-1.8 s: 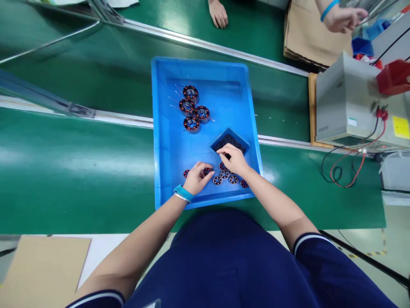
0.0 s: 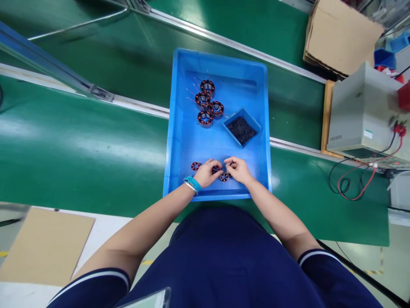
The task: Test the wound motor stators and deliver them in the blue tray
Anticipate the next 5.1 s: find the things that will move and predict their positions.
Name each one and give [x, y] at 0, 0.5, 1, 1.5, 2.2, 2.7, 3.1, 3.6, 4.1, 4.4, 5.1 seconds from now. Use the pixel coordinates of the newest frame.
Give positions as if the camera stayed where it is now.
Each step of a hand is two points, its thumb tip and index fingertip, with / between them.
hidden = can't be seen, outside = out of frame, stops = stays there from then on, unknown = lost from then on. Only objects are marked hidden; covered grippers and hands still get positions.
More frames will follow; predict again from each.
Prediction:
left hand: [222, 171]/[222, 168] [222, 171]/[222, 169] [222, 172]/[222, 169] [222, 173]/[223, 169] [222, 174]/[221, 166] [222, 173]/[221, 165] [223, 173]/[221, 166] [223, 175]/[222, 165] [220, 169]/[220, 165] [213, 164]/[208, 161] [228, 163]/[223, 158]
right hand: [226, 167]/[225, 163] [226, 167]/[224, 164] [226, 168]/[224, 165] [225, 171]/[222, 167] [225, 171]/[226, 170] [225, 172]/[222, 166] [226, 170]/[224, 172] [226, 171]/[223, 174] [236, 162]/[231, 157] [247, 159]/[245, 159] [241, 159]/[240, 159]

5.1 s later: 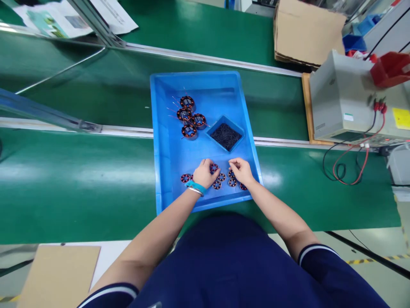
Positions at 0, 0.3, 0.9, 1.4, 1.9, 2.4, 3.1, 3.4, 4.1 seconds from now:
small wound stator: [213, 169] [211, 166] [213, 171] [209, 176] [212, 174] [208, 174] [193, 167] [192, 167] [210, 175]
left hand: [218, 170]/[213, 165] [215, 168]/[211, 161] [218, 175]/[215, 167] [215, 178]/[212, 171] [216, 180]/[216, 172] [214, 177]/[212, 170] [199, 168]/[193, 160] [198, 168]/[192, 160] [216, 178]/[212, 171]
right hand: [230, 164]/[229, 164] [229, 165]/[228, 163] [221, 171]/[215, 170] [227, 164]/[227, 167] [221, 173]/[217, 178] [219, 168]/[220, 168] [226, 165]/[224, 164] [210, 171]/[210, 174] [219, 167]/[220, 165]

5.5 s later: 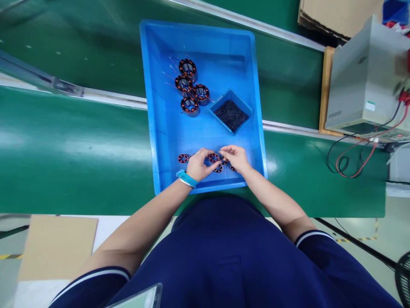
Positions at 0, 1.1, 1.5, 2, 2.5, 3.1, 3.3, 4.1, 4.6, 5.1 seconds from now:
small wound stator: [214, 158] [213, 158] [195, 149] stops
small wound stator: [224, 161] [224, 161] [224, 161] [219, 158] [215, 158] [217, 158] [219, 159] stops
left hand: [220, 162]/[215, 154] [218, 161]/[214, 154] [218, 164]/[220, 155] [219, 165]/[219, 156] [222, 162]/[215, 149] [222, 163]/[220, 153] [222, 163]/[221, 155] [224, 165]/[224, 157] stops
right hand: [219, 152]/[222, 151] [220, 160]/[212, 156] [232, 123]/[230, 123] [230, 123]/[229, 122] [234, 130]/[232, 133] [226, 157]/[225, 158] [226, 157]/[225, 158] [226, 157]/[225, 159] [227, 158]/[225, 157] [227, 159]/[226, 161]

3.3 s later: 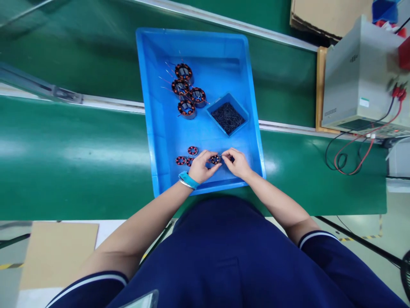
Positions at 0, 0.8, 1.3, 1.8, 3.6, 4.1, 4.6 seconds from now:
small wound stator: [216, 159] [217, 162] [217, 161] [217, 161] [203, 152] stops
left hand: [220, 164]/[218, 155] [222, 166]/[221, 157] [219, 165]/[219, 156] [219, 165]/[220, 158] [206, 169]/[211, 164] [219, 175]/[219, 164] [220, 172]/[220, 162]
right hand: [224, 157]/[222, 158] [223, 158]/[222, 159] [225, 159]/[223, 158] [225, 160]/[223, 161] [229, 120]/[226, 124] [228, 128]/[230, 135] [224, 152]/[224, 153]

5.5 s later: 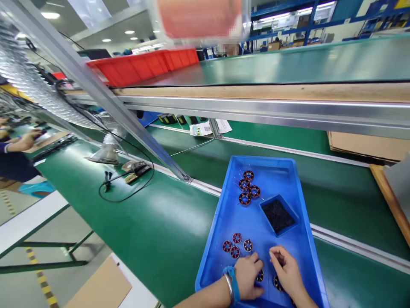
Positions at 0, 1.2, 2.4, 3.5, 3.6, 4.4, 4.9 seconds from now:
small wound stator: [259, 275] [263, 278] [264, 278] [263, 275] [264, 275] [263, 275] [249, 259]
left hand: [263, 297]/[262, 271] [265, 284]/[267, 270] [267, 285]/[267, 269] [264, 282]/[262, 259] [263, 282]/[262, 260] [261, 278]/[263, 258] [274, 276]/[280, 262]
right hand: [270, 254]/[268, 255] [267, 259]/[268, 262] [265, 259]/[266, 258] [265, 265]/[264, 260] [267, 267]/[265, 259] [269, 271]/[261, 265] [276, 223]/[273, 222]

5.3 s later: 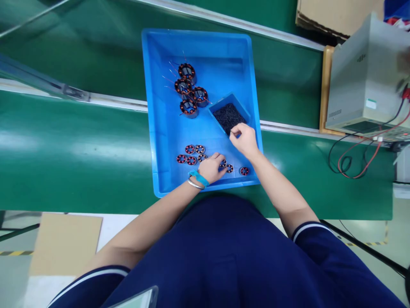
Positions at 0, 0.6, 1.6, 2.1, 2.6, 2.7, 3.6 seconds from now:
right hand: [233, 134]/[231, 137] [232, 162]/[230, 162] [228, 161]/[225, 161] [228, 161]/[224, 162] [229, 160]/[224, 161] [227, 161]/[223, 161] [228, 164]/[226, 166]

